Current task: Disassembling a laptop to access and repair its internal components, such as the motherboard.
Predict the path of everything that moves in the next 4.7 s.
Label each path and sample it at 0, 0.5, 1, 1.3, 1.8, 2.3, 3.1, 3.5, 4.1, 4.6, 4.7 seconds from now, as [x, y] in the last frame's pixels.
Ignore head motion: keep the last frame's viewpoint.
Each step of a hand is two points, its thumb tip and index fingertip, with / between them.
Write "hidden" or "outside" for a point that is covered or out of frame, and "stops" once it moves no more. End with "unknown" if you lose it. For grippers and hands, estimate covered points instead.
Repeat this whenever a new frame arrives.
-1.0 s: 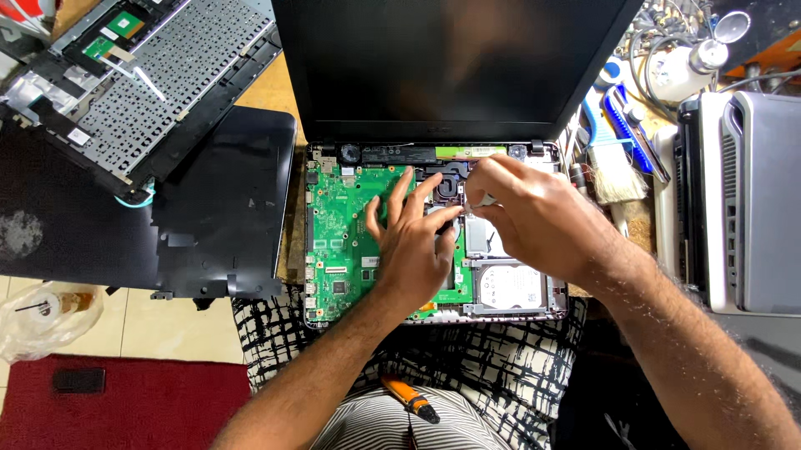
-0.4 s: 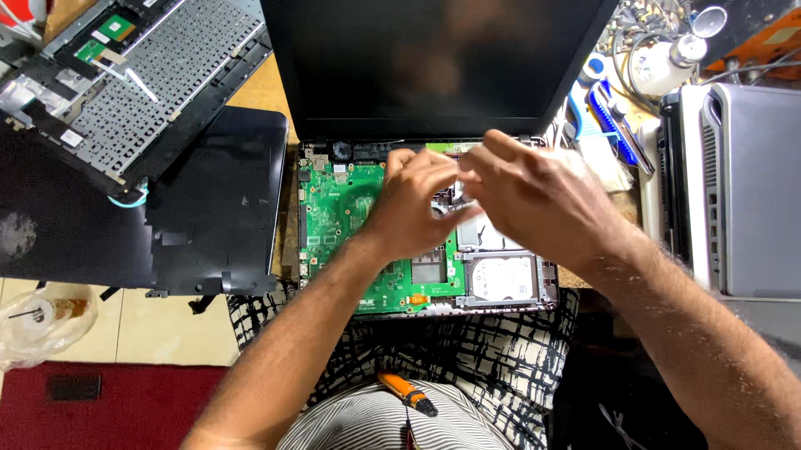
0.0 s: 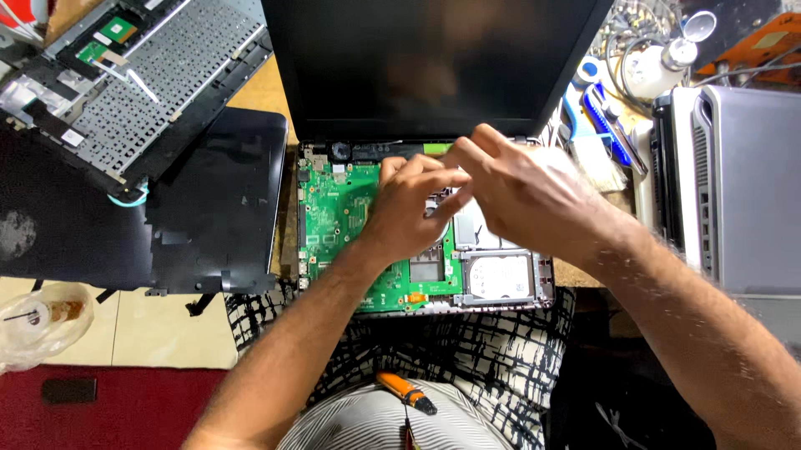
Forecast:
small black and silver screwdriver: hidden hidden hidden hidden hidden [463, 193] [463, 220] [459, 230] [426, 240] hidden hidden
left hand: [471, 198]/[470, 184] [454, 243]/[458, 233] [488, 235]/[470, 231] [500, 232]/[482, 244] [486, 230]/[490, 247] [485, 271]/[478, 278] [400, 241]/[401, 237] [403, 249]/[402, 246] [404, 255]/[409, 249] stops
right hand: [485, 177]/[458, 170] [463, 183]/[457, 173] [456, 193]/[461, 157] [453, 186]/[457, 166] [478, 196]/[436, 151] [482, 197]/[463, 177] [467, 224]/[461, 215] [465, 232]/[455, 226] [438, 241]/[432, 238] [424, 242]/[416, 243] [429, 241]/[421, 243]

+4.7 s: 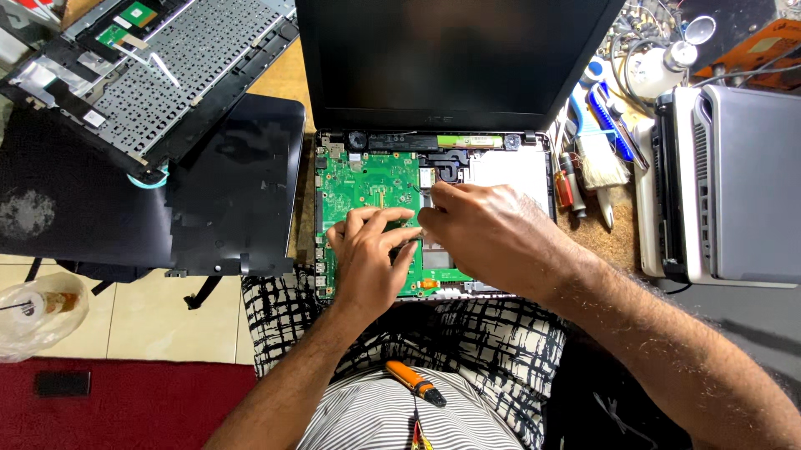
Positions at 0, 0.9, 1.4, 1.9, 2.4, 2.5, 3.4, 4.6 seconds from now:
left hand: [413, 245]/[420, 235] [437, 236]/[436, 216] [437, 239]/[440, 223] [410, 234]/[415, 207] [402, 242]/[412, 220] [401, 239]/[412, 223] [401, 236]/[410, 226] [493, 216]/[498, 209]
right hand: [445, 226]/[436, 228] [425, 242]/[413, 204] [443, 233]/[420, 213] [419, 220]/[426, 202] [416, 229]/[439, 214] [432, 223]/[406, 194] [461, 237]/[409, 207] [532, 226]/[529, 216]

